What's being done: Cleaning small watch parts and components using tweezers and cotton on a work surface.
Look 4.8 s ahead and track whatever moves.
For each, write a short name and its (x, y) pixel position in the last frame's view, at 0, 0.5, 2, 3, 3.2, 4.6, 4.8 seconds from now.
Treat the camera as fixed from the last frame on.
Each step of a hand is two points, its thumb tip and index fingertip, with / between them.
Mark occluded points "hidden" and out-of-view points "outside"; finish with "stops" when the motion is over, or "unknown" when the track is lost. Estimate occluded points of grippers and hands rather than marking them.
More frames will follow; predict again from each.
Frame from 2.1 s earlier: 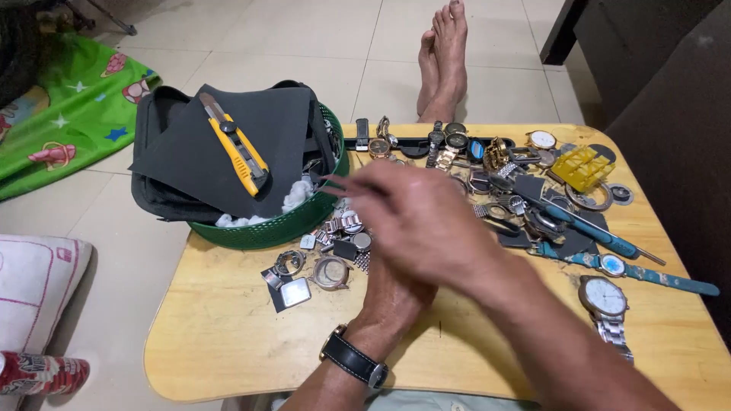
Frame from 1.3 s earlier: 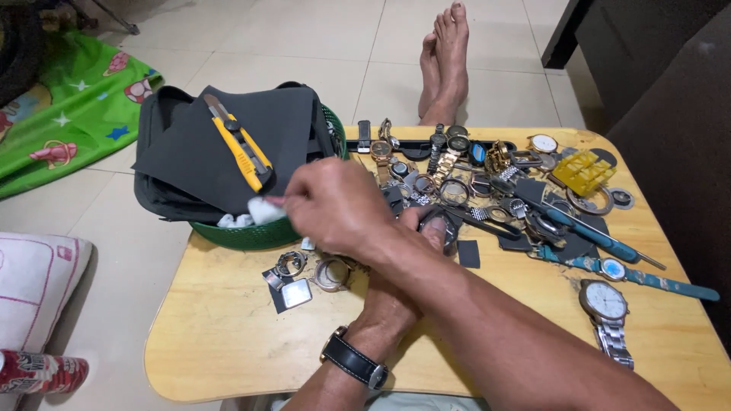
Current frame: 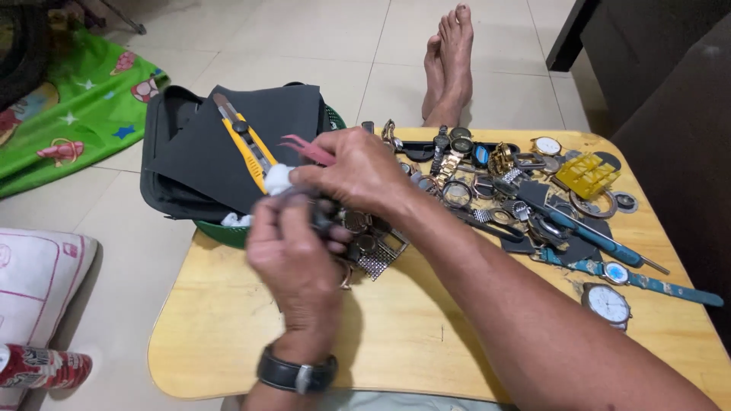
pink tweezers: (311, 151) (329, 139) (369, 140) (405, 150) (410, 151) (478, 228) (491, 239)
small cotton tuft: hidden hidden hidden (353, 175) (359, 178) (448, 215) (448, 213)
black smartwatch body: (314, 211) hidden hidden hidden hidden (429, 249) (430, 247)
large cotton wad: (279, 179) (305, 165) (320, 161) (331, 170) hidden (324, 181) (324, 181)
left hand: (297, 198)/(305, 195) (295, 177)/(287, 144) (305, 177)/(310, 174) (315, 179)/(321, 174) (320, 186)/(329, 183) (438, 215)/(447, 224) (438, 215)/(448, 221)
right hand: (298, 179)/(308, 176) (303, 167)/(316, 166) (339, 159)/(339, 159) (379, 164)/(372, 167) (381, 167)/(373, 169) (493, 224)/(477, 228) (506, 219)/(482, 224)

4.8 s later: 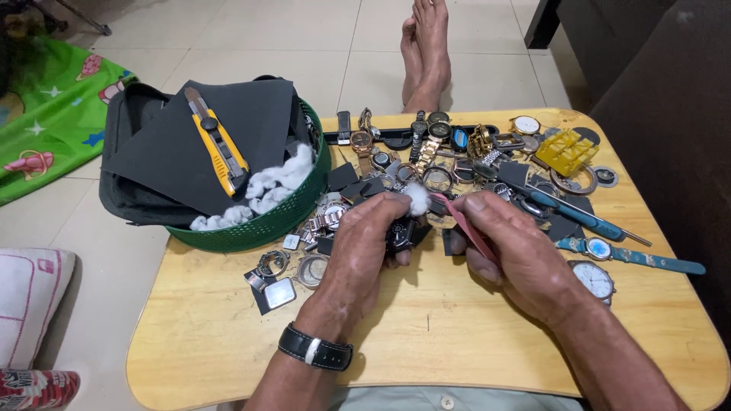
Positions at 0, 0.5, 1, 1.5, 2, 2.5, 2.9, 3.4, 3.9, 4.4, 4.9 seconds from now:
pink tweezers: (461, 221) (447, 217) (446, 215) (454, 208) (447, 211) (440, 218) (432, 229) (437, 219) (448, 217) (434, 224) (435, 224)
small cotton tuft: (417, 199) (424, 198) (426, 200) (419, 195) (429, 196) (423, 207) (417, 215) (421, 206) (435, 206) (420, 213) (420, 209)
black smartwatch body: (401, 234) (408, 234) (413, 228) (410, 228) (417, 229) (415, 219) (417, 216) (420, 219) (420, 215) (422, 216) (415, 209)
left hand: (406, 202)/(417, 207) (417, 201)/(423, 210) (415, 200)/(422, 192) (408, 196)/(414, 193) (421, 198)/(419, 195) (429, 239)/(409, 191) (424, 243)/(412, 188) (432, 242)/(425, 192) (433, 238)/(416, 189) (431, 242)/(421, 190) (417, 226)/(407, 186)
right hand: (475, 201)/(453, 207) (450, 235)/(441, 226) (456, 222)/(443, 225) (475, 216)/(455, 235) (460, 218)/(446, 218) (449, 231)/(438, 228) (440, 244)/(439, 240) (441, 231)/(448, 237) (456, 229)/(461, 237) (442, 240)/(446, 246) (442, 240)/(450, 242)

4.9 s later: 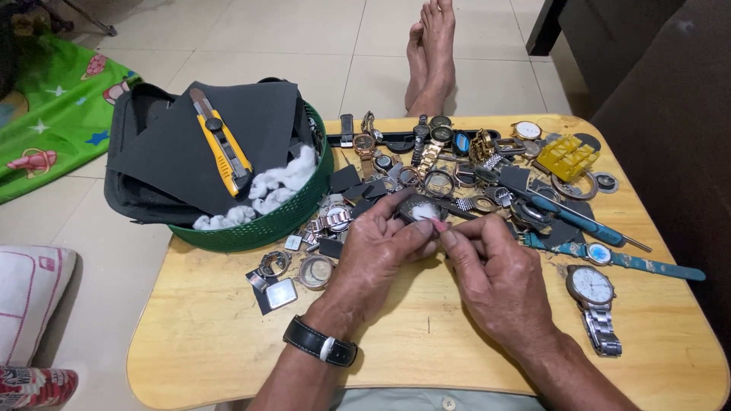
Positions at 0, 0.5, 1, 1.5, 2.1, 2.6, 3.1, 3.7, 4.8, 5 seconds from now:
pink tweezers: (440, 226) (435, 229) (449, 220) (451, 221) (460, 216) (466, 212) (456, 215) (456, 214) (456, 217) (447, 225)
small cotton tuft: (425, 211) (421, 218) (437, 207) (437, 208) (447, 205) (452, 202) (440, 204) (431, 201) (442, 206) (432, 214)
left hand: (422, 227)/(413, 188) (435, 241)/(435, 198) (440, 237)/(439, 219) (442, 233)/(435, 225) (439, 230)/(431, 224) (431, 230)/(419, 206) (438, 238)/(419, 187) (432, 227)/(427, 198) (436, 236)/(432, 207) (434, 233)/(428, 207)
right hand: (447, 242)/(454, 244) (442, 245)/(449, 248) (455, 235)/(464, 236) (457, 237)/(464, 236) (468, 231)/(474, 233) (471, 230)/(478, 230) (463, 232)/(466, 235) (466, 234)/(467, 233) (462, 232)/(468, 234) (453, 241)/(461, 242)

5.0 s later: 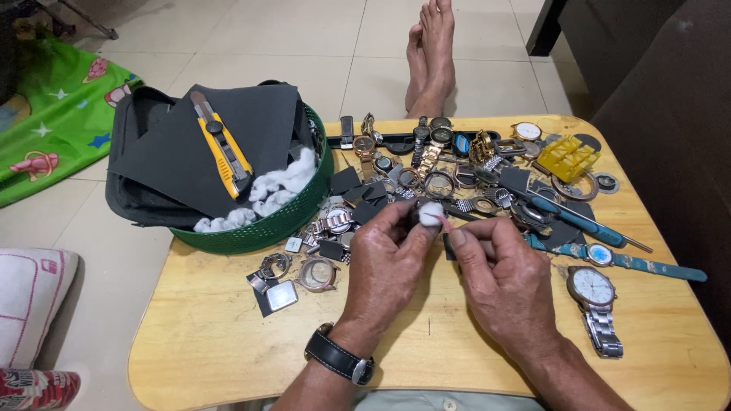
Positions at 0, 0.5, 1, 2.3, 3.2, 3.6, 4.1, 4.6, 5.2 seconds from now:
pink tweezers: (445, 225) (454, 214) (460, 216) (451, 217) (456, 214) (455, 216) (451, 213) (445, 217) (442, 226)
small cotton tuft: (431, 213) (441, 203) (445, 206) (432, 211) (439, 200) (438, 205) (433, 202) (428, 204) (423, 213)
left hand: (433, 233)/(427, 207) (417, 223)/(416, 194) (424, 232)/(421, 204) (420, 219)/(418, 187) (422, 237)/(422, 187) (415, 226)/(404, 179) (427, 233)/(420, 184) (422, 230)/(419, 186) (408, 217)/(406, 180)
right hand: (452, 240)/(460, 242) (461, 226)/(467, 229) (465, 230)/(469, 233) (457, 236)/(464, 232) (464, 228)/(468, 230) (465, 232)/(469, 234) (460, 229)/(466, 231) (453, 224)/(456, 229) (450, 242)/(458, 243)

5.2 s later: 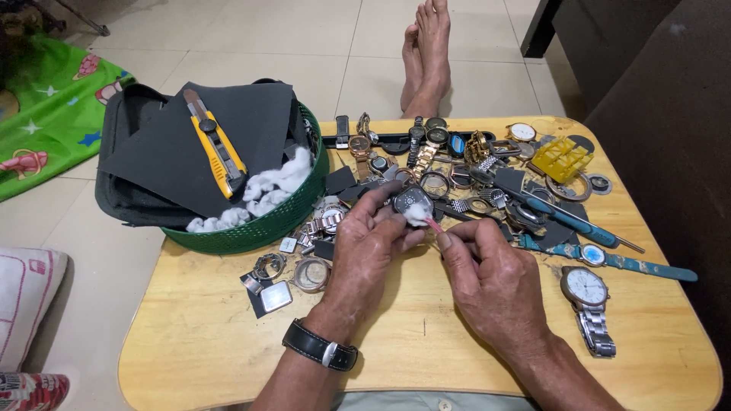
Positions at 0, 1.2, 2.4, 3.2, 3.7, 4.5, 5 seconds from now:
pink tweezers: (435, 227) (437, 224) (443, 223) (440, 227) (453, 213) (459, 209) (451, 214)
small cotton tuft: (417, 213) (420, 208) (427, 218) (423, 214) (436, 202) (442, 196) (435, 203)
black smartwatch body: (412, 205) (420, 214) (419, 212) (416, 212) (422, 215) (417, 213) (422, 219)
left hand: (401, 218)/(400, 181) (408, 222)/(408, 188) (402, 212)/(409, 187) (398, 217)/(407, 188) (406, 215)/(415, 190) (408, 216)/(408, 190) (421, 225)/(417, 197)
right hand: (444, 243)/(451, 244) (446, 238)/(451, 240) (449, 240)/(456, 235) (446, 244)/(451, 241) (458, 228)/(464, 228) (465, 225)/(473, 222) (457, 230)/(462, 229)

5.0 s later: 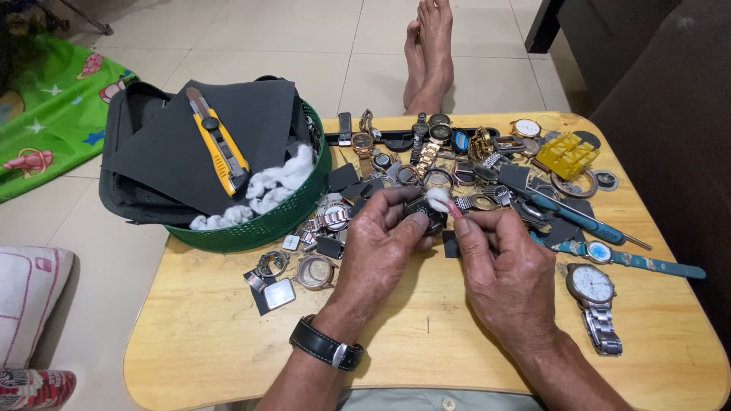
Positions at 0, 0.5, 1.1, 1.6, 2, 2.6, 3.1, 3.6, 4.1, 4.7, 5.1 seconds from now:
pink tweezers: (455, 211) (442, 211) (442, 222) (443, 233) (444, 228) (440, 224) (442, 221) (443, 237) (439, 223) (442, 235) (441, 238)
small cotton tuft: (437, 200) (426, 201) (425, 210) (425, 210) (422, 208) (418, 205) (421, 206) (418, 206) (425, 207) (418, 210) (420, 216)
left hand: (424, 222)/(420, 194) (409, 214)/(415, 182) (411, 215)/(415, 176) (414, 208)/(412, 184) (411, 204)/(407, 184) (401, 217)/(405, 176) (405, 213)/(404, 176) (406, 205)/(403, 180) (411, 203)/(410, 180) (406, 207)/(407, 180) (406, 213)/(420, 189)
right hand: (461, 227)/(465, 226) (448, 228)/(455, 226) (447, 239)/(454, 239) (438, 245)/(446, 234) (440, 243)/(448, 234) (445, 239)/(451, 237) (448, 236)/(452, 236) (436, 249)/(446, 233) (444, 238)/(448, 235) (438, 247)/(446, 234) (435, 254)/(444, 238)

